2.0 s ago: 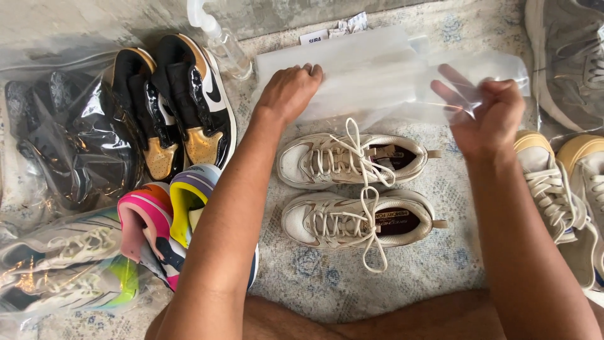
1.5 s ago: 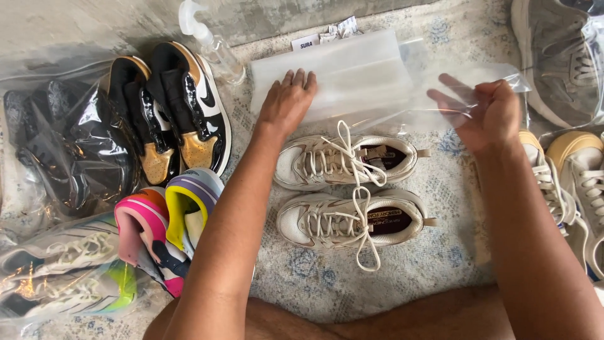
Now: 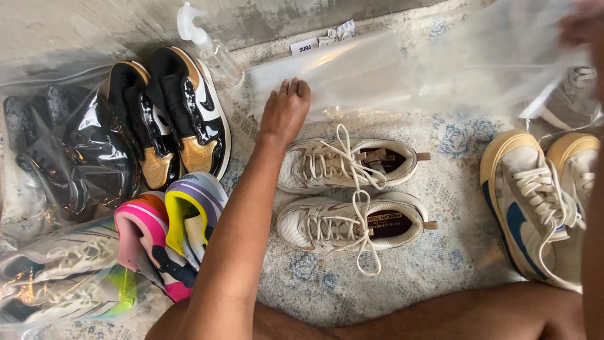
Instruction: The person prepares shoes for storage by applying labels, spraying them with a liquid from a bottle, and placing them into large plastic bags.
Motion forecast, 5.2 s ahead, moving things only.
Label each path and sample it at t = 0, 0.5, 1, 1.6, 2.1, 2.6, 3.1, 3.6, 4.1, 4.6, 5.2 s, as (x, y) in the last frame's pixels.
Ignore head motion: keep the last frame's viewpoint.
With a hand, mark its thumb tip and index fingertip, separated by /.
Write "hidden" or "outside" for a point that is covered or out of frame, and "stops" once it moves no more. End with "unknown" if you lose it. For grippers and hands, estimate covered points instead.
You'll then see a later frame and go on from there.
clear plastic zip bag: hidden hidden (510, 294) (409, 255) (389, 252) (386, 238) (345, 232) (360, 232) (362, 245) (350, 271) outside
left hand: (296, 98)/(301, 80) (336, 125)/(323, 73) (341, 124)/(328, 58) (353, 133)/(334, 94) (358, 306)/(373, 290) (233, 252)/(237, 248) (186, 239)/(194, 231) (232, 235)/(233, 223) (245, 266)/(244, 242) (257, 297)/(258, 284) outside

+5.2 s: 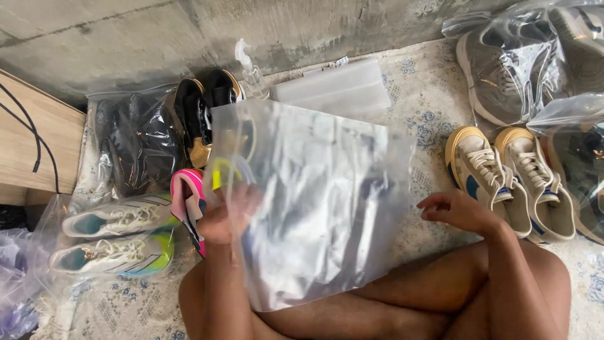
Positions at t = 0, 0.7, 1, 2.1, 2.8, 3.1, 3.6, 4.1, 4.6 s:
clear plastic zip bag: (311, 203) (197, 182) (204, 173) (239, 163) (252, 157) stops
pair of beige lace-up sneakers: (341, 172) (339, 171) (336, 170) (315, 62) (306, 57) (308, 59) (315, 66) (319, 95) (315, 93)
left hand: (229, 213)/(231, 204) (156, 191)/(150, 175) (194, 171)/(187, 171) (216, 173)/(219, 157) (230, 170)/(232, 159) (229, 168)/(228, 162) (228, 166)/(229, 162) stops
right hand: (429, 218)/(420, 211) (368, 174)/(365, 150) (367, 165)/(362, 151) (330, 47)/(320, 50) (313, 43)/(313, 44) (324, 45)/(311, 47) (332, 54)/(312, 47) (330, 74)/(310, 77) (312, 72)/(296, 74)

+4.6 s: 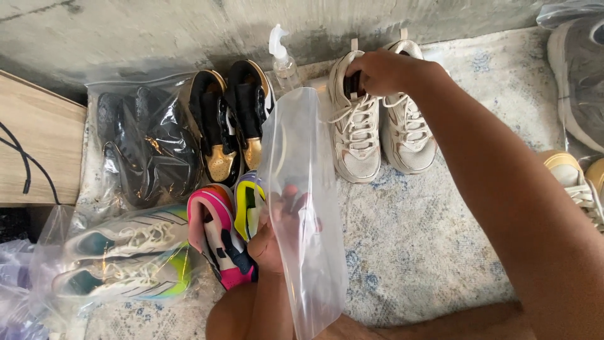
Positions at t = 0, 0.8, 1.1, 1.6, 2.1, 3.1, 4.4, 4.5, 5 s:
clear plastic zip bag: (304, 210) (338, 255) (339, 269) (366, 255) (383, 164) (393, 226) (392, 111) (392, 127) (392, 127)
left hand: (274, 223)/(275, 217) (306, 269)/(322, 254) (321, 288)/(320, 263) (302, 293)/(301, 276) (385, 250)/(383, 242) (344, 243)/(342, 243) (332, 55)/(297, 39) (343, 70)/(296, 42) (355, 261)/(329, 235)
right hand: (377, 77)/(351, 77) (425, 310)/(366, 266) (399, 286)/(355, 254) (465, 243)/(475, 195) (507, 130)/(595, 57) (466, 273)/(464, 271) (465, 55)/(497, 28) (451, 73)/(504, 33) (454, 236)/(465, 228)

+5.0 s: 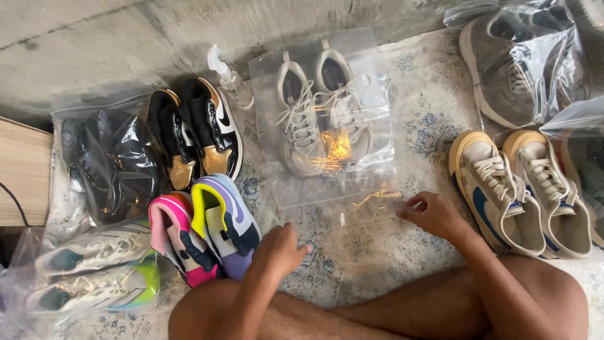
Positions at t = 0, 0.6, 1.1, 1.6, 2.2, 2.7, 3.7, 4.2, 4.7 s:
clear plastic zip bag: (328, 127) (328, 135) (330, 144) (334, 135) stops
left hand: (311, 243)/(289, 223) (321, 222)/(303, 200) (301, 213)/(299, 219) (299, 208)/(295, 217) (297, 204)/(294, 213) (304, 207)/(301, 211) (281, 194)/(297, 200) (298, 204)/(278, 194) (345, 228)/(331, 202)
right hand: (398, 211)/(410, 204) (396, 205)/(404, 205) (406, 195)/(407, 191) (405, 194)/(406, 198) (404, 189)/(401, 193) (394, 192)/(396, 199) (401, 183)/(396, 194) (395, 194)/(408, 189) (365, 228)/(360, 199)

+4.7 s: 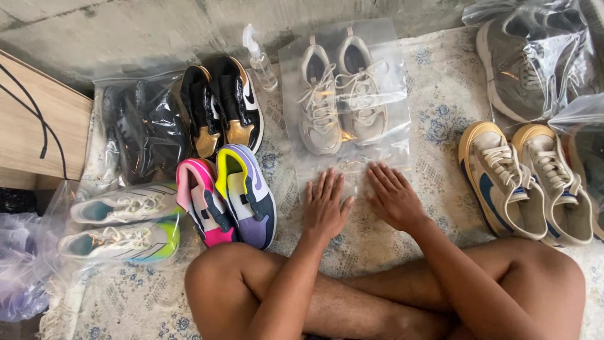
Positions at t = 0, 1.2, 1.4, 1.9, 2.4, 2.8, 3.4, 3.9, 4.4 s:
left hand: (351, 195)/(340, 173) (333, 192)/(322, 176) (324, 189)/(310, 176) (346, 204)/(343, 179) (340, 196)/(342, 188) (333, 192)/(337, 188) (338, 184)/(334, 185) (326, 174)/(326, 175) (377, 180)/(378, 166)
right hand: (370, 196)/(367, 169) (380, 199)/(383, 170) (385, 195)/(398, 167) (374, 206)/(386, 167) (378, 205)/(382, 168) (382, 198)/(378, 187) (380, 200)/(384, 189) (401, 178)/(405, 171) (384, 165)/(386, 159)

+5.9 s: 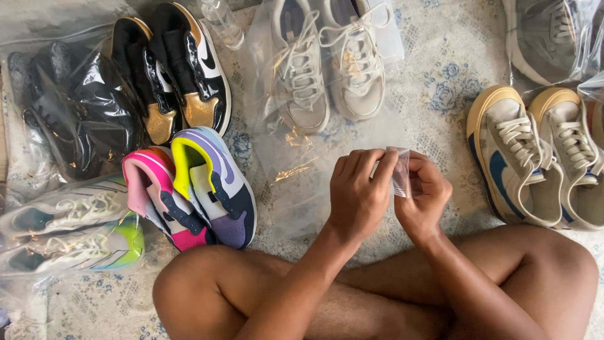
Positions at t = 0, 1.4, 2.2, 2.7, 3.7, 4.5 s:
clear plastic zip bag: (321, 118) (327, 120) (330, 119) (333, 114) (348, 109) (349, 104)
left hand: (388, 158)/(396, 150) (394, 159)/(395, 154) (390, 155)/(389, 153) (394, 155)/(389, 148) (385, 152)/(379, 149) (386, 150)/(378, 146)
right hand: (400, 162)/(396, 169) (409, 153)/(407, 151) (401, 154)/(399, 152) (397, 155)/(392, 154) (392, 151)/(390, 153) (385, 156)/(380, 158)

